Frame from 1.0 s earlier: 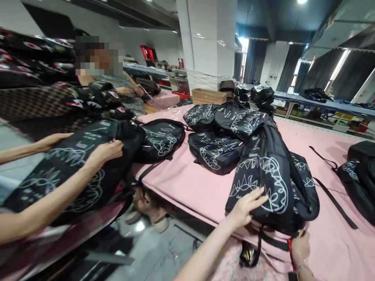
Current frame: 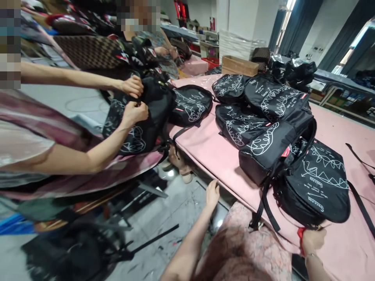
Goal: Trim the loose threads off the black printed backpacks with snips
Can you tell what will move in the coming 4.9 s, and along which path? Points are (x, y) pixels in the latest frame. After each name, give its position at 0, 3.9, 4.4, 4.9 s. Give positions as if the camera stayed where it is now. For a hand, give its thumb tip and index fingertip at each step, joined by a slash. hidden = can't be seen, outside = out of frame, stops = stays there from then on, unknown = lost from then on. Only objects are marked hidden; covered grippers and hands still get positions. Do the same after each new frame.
small white round disc: hidden (213, 187) (189, 225) (199, 209)
left hand: (220, 185)/(219, 181) (212, 185)/(211, 184) (188, 222)/(189, 223) (202, 205)/(202, 206)

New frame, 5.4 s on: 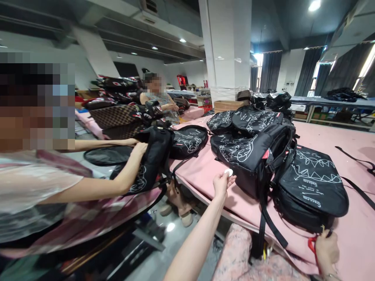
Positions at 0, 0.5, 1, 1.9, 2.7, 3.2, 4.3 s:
small white round disc: (229, 173) (226, 169) (248, 178) (254, 180) (232, 169) (227, 164) (247, 166)
left hand: (230, 173)/(229, 173) (225, 166)/(227, 167) (249, 175)/(246, 177) (250, 183)/(253, 181) (229, 172)/(233, 170) (224, 166)/(228, 167) (243, 168)/(247, 167)

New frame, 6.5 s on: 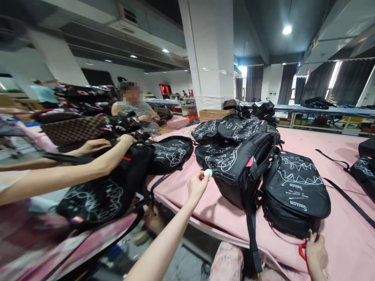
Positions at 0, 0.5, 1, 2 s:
small white round disc: (208, 173) (211, 178) (229, 177) (230, 182)
left hand: (209, 174)/(208, 175) (212, 179)/(211, 183) (231, 180)/(230, 180) (228, 187)/(230, 185)

